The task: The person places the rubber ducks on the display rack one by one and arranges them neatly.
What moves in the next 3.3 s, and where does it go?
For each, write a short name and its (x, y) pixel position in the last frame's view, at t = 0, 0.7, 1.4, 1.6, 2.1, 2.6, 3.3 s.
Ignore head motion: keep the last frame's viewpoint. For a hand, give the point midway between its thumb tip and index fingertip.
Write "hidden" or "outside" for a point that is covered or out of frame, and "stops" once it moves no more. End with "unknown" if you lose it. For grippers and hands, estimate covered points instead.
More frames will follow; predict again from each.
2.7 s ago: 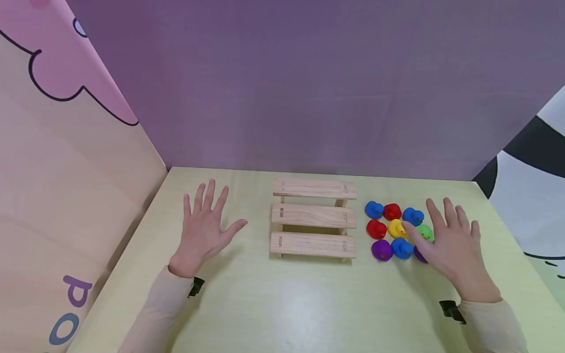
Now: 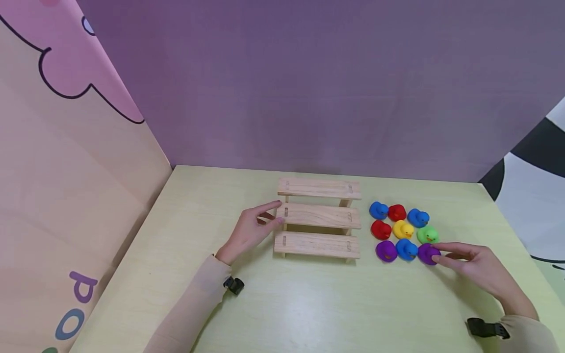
purple rubber duck: (429, 255) (428, 251) (425, 243) (422, 241) (413, 235) (403, 229) (388, 220)
right hand: (438, 250) (437, 246) (434, 238) (431, 236) (424, 229) (416, 223) (400, 215)

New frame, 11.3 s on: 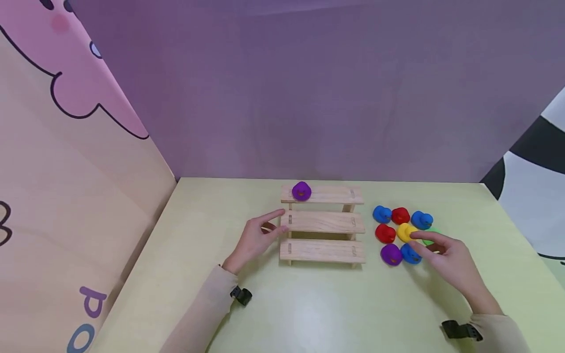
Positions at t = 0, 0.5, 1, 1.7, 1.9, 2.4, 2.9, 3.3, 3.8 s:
blue rubber duck: (411, 254) (411, 254) (411, 254) (411, 251) (411, 248) (409, 241) (399, 232) (388, 222) (373, 216)
right hand: (415, 235) (416, 246) (415, 249) (416, 246) (417, 244) (417, 234) (407, 225) (396, 216) (382, 209)

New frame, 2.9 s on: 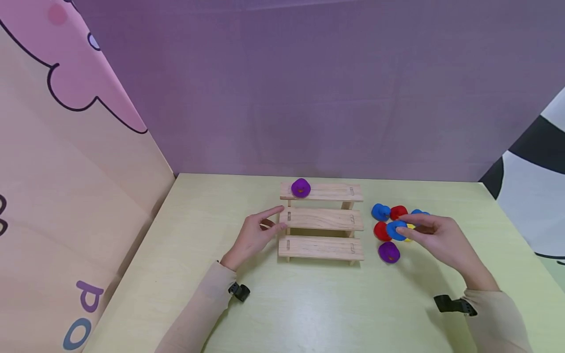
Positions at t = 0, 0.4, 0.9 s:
blue rubber duck: (397, 230) (387, 220) (372, 213)
right hand: (406, 223) (395, 214) (381, 207)

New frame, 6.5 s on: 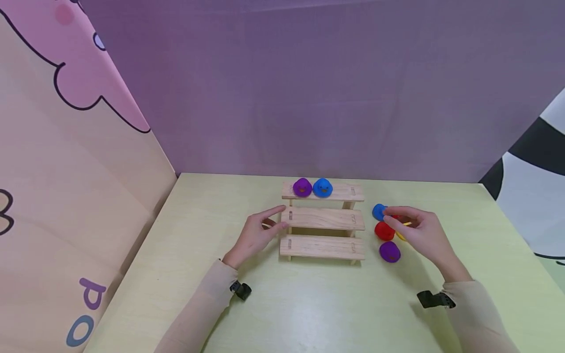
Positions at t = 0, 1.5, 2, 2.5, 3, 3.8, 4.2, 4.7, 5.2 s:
purple rubber duck: (389, 252) (390, 253) (389, 252) (389, 250) (387, 240) (381, 217) (376, 203) (365, 194) (352, 189)
right hand: (392, 214) (396, 247) (396, 248) (396, 244) (394, 234) (389, 213) (385, 200) (375, 190) (362, 186)

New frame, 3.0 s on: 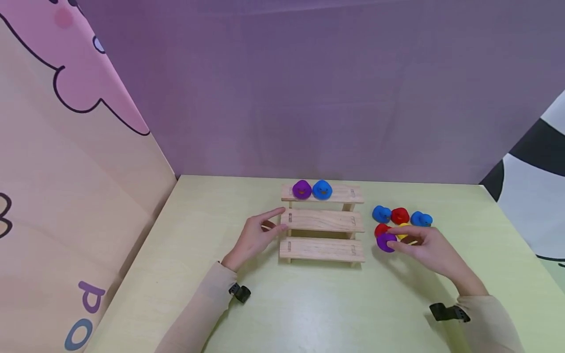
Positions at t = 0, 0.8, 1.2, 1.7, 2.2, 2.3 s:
purple rubber duck: (387, 242) (381, 219) (376, 205) (365, 196) (351, 191) (349, 190)
right hand: (394, 236) (389, 215) (385, 201) (375, 192) (362, 188) (359, 187)

